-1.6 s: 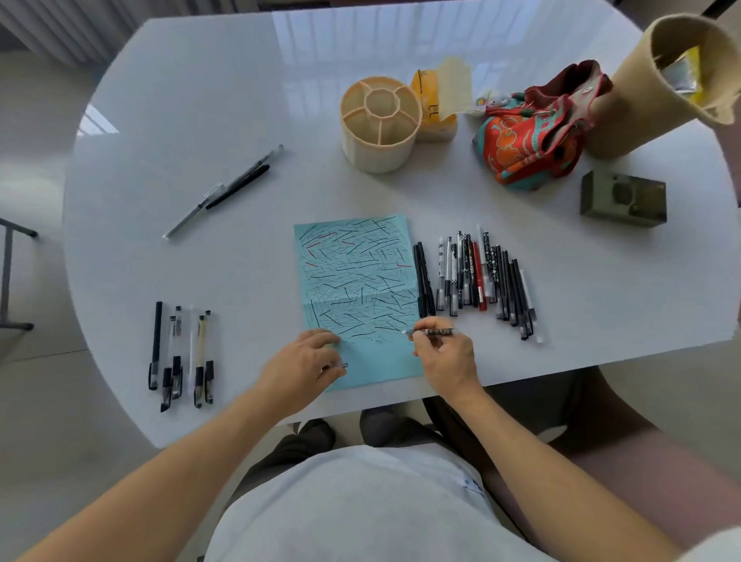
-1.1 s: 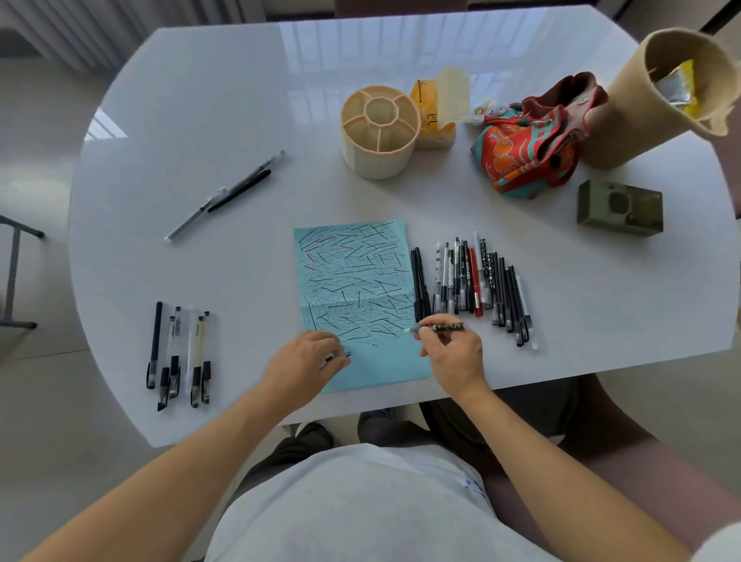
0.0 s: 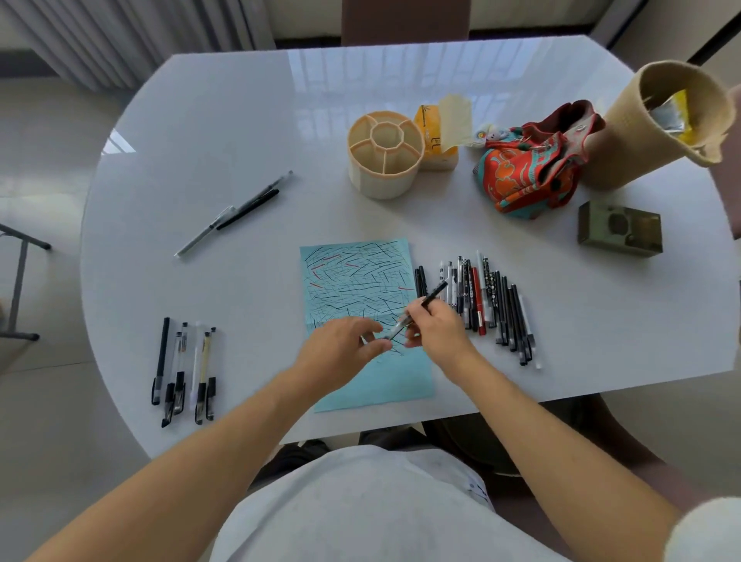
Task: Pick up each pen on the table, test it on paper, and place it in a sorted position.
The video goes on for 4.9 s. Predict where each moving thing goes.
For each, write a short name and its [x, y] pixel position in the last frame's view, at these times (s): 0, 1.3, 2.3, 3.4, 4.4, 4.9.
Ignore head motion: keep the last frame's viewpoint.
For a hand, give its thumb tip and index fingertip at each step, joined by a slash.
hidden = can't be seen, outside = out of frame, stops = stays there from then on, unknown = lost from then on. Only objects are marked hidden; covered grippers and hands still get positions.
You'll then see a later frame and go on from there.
black patterned pen: [417, 309] hidden [429, 289] [429, 289] [429, 289] hidden
solid black pen: [249, 209] [262, 223] [394, 319] [368, 337] hidden hidden
left hand: [388, 340]/[380, 338] [291, 342]/[295, 323] [319, 359]/[318, 359] [330, 357]/[334, 352] [298, 352]/[310, 323] [279, 327]/[288, 292]
right hand: [411, 306]/[406, 315] [278, 243]/[273, 237] [387, 324]/[383, 328] [373, 335]/[369, 336] [430, 275]/[438, 263] [283, 194]/[276, 190]

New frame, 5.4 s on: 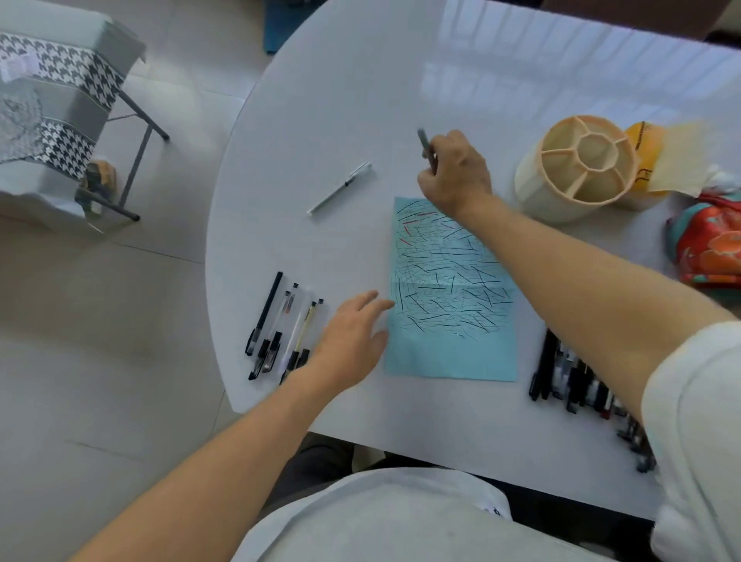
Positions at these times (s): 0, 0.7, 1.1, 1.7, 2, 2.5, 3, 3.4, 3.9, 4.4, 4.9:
grey gel pen: [428, 152] [582, 349] [544, 340] [542, 357] [536, 362] [533, 360] [585, 356] hidden hidden hidden hidden
pale green gel pen: [339, 189] [339, 189] [339, 189] [339, 189] [339, 189] [339, 189] [339, 189] [339, 189] [343, 219] [496, 332] [583, 334]
left hand: [383, 329]/[390, 299] [439, 363]/[426, 365] [443, 377]/[433, 369] [472, 369]/[462, 366] [485, 375]/[476, 374] [485, 374]/[481, 375] [430, 354]/[434, 333] [387, 353]/[402, 336] [390, 353]/[398, 339] [459, 361]/[457, 360] [445, 367]/[436, 368]
right hand: [434, 168]/[431, 159] [565, 343]/[556, 352] [527, 338]/[521, 346] [523, 356]/[521, 357] [523, 361]/[519, 363] [516, 359]/[511, 363] [593, 351]/[604, 342] [405, 236]/[401, 216] [362, 203]/[356, 204] [490, 324]/[477, 334] [564, 327]/[555, 332]

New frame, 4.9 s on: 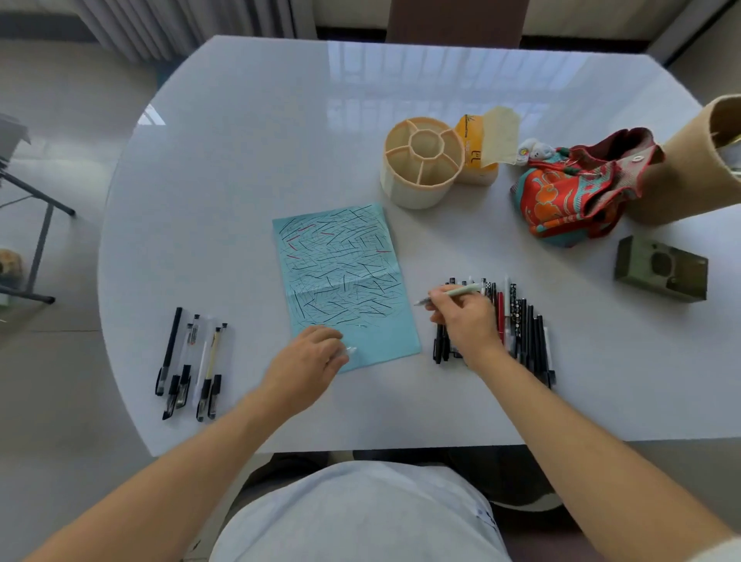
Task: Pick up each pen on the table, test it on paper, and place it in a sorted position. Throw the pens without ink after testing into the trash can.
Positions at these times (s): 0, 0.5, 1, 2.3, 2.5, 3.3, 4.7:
pale green gel pen: [450, 294] [433, 296] [419, 317] [431, 335] [428, 335] [474, 305] hidden
bunch of black-capped pens: [191, 366] [191, 366] [191, 366] [191, 366] [191, 366] [191, 366] [183, 380]
left hand: [344, 355]/[339, 359] [347, 355]/[343, 361] [366, 350]/[363, 353] [392, 359]/[390, 374] [392, 359]/[388, 370] [306, 385]/[310, 378] outside
right hand: [436, 293]/[430, 298] [423, 299]/[417, 311] [404, 323]/[405, 324] [415, 338]/[411, 342] [415, 335]/[411, 340] [473, 309]/[480, 303] [192, 375]/[181, 369]

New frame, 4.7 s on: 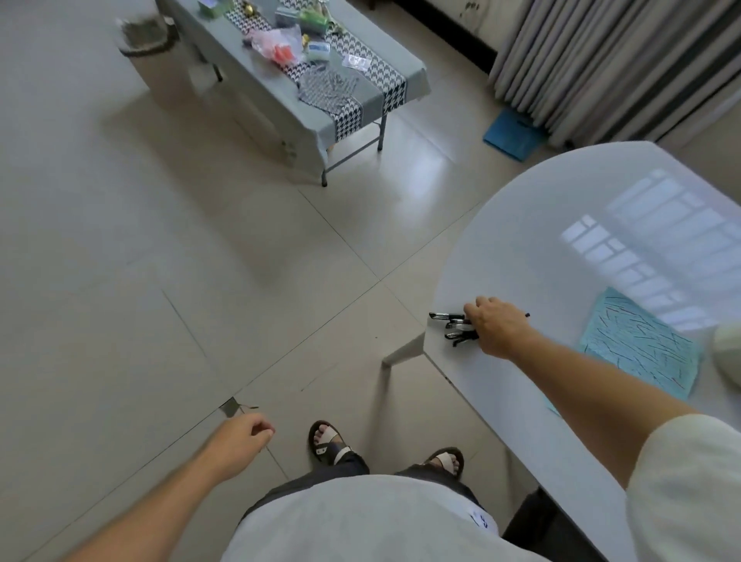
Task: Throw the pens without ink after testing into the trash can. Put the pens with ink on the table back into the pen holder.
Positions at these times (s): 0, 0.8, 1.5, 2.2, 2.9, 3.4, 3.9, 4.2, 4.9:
bunch of black-capped pens: [469, 324] [373, 252] [245, 146] [206, 62] outside outside outside outside hidden
left hand: [268, 434]/[272, 439] [175, 361]/[181, 365] [94, 247]/[104, 243] [26, 103]/[34, 103] outside outside outside outside outside
right hand: [483, 329]/[475, 318] [380, 263]/[380, 262] [258, 163]/[257, 158] [215, 79]/[218, 78] outside outside outside outside outside

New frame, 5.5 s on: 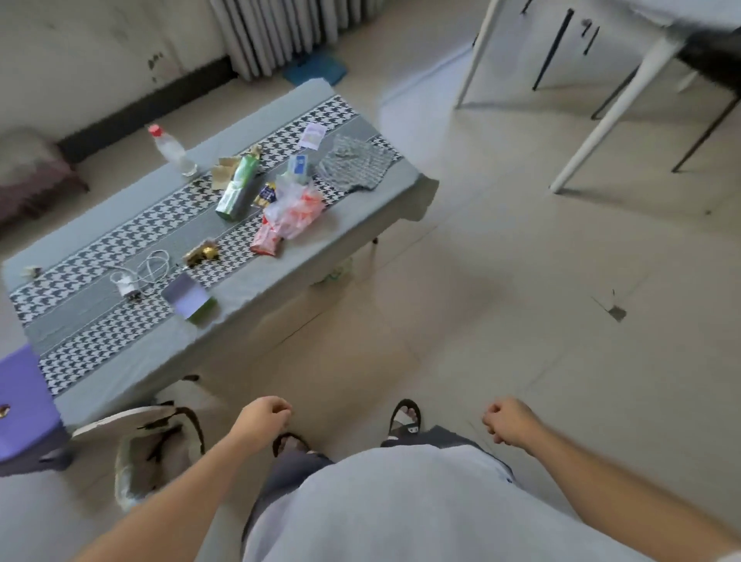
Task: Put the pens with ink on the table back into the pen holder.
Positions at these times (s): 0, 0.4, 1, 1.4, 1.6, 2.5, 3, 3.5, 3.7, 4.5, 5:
left hand: [286, 418]/[292, 421] [383, 321]/[388, 328] [539, 190]/[539, 197] [597, 153]/[596, 159] [645, 130]/[645, 138] outside outside outside outside outside outside
right hand: [493, 426]/[492, 427] [569, 421]/[570, 418] [682, 293]/[678, 298] outside outside outside outside outside outside outside outside

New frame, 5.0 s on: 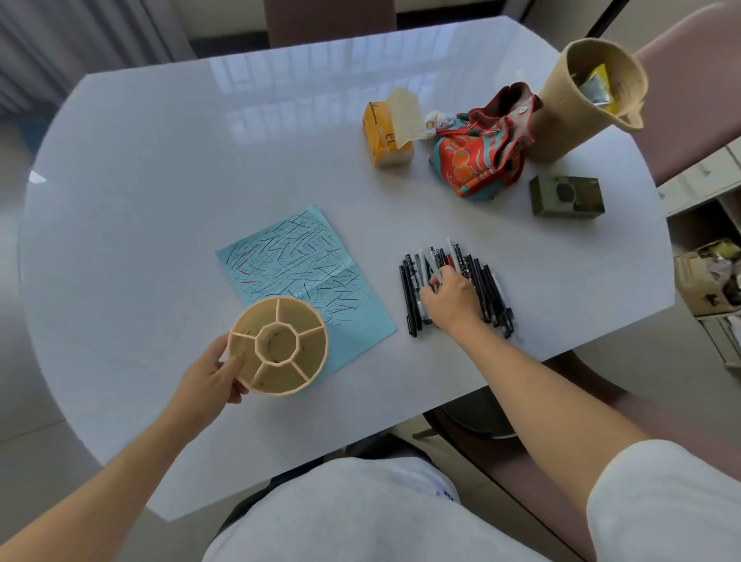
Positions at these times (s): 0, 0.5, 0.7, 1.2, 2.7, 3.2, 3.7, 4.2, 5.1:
grey gel pen: hidden hidden [360, 297] [308, 315] stops
pale green gel pen: [434, 269] [428, 269] [376, 294] [320, 308] [309, 317] stops
pair of black-and-white patterned pens: hidden hidden hidden hidden [406, 293] [392, 310] [331, 322] [322, 348] [320, 350]
slim black pen: hidden hidden hidden [396, 302] [396, 302] [396, 302] [396, 302] [396, 302] [427, 302]
left hand: [237, 353]/[250, 338] [241, 351]/[252, 339] [243, 350]/[253, 341] [251, 362]/[251, 353] [249, 359]/[247, 352] [252, 360]/[247, 362] [256, 378]/[243, 359] [270, 380]/[252, 359] [239, 356]/[249, 357]
right hand: [429, 286]/[435, 288] [424, 284]/[419, 291] [366, 300]/[361, 299] [305, 315]/[301, 310] [406, 301]/[414, 307] [388, 310]/[380, 307] [317, 330]/[320, 324] [323, 342]/[331, 327] [421, 292]/[421, 300]

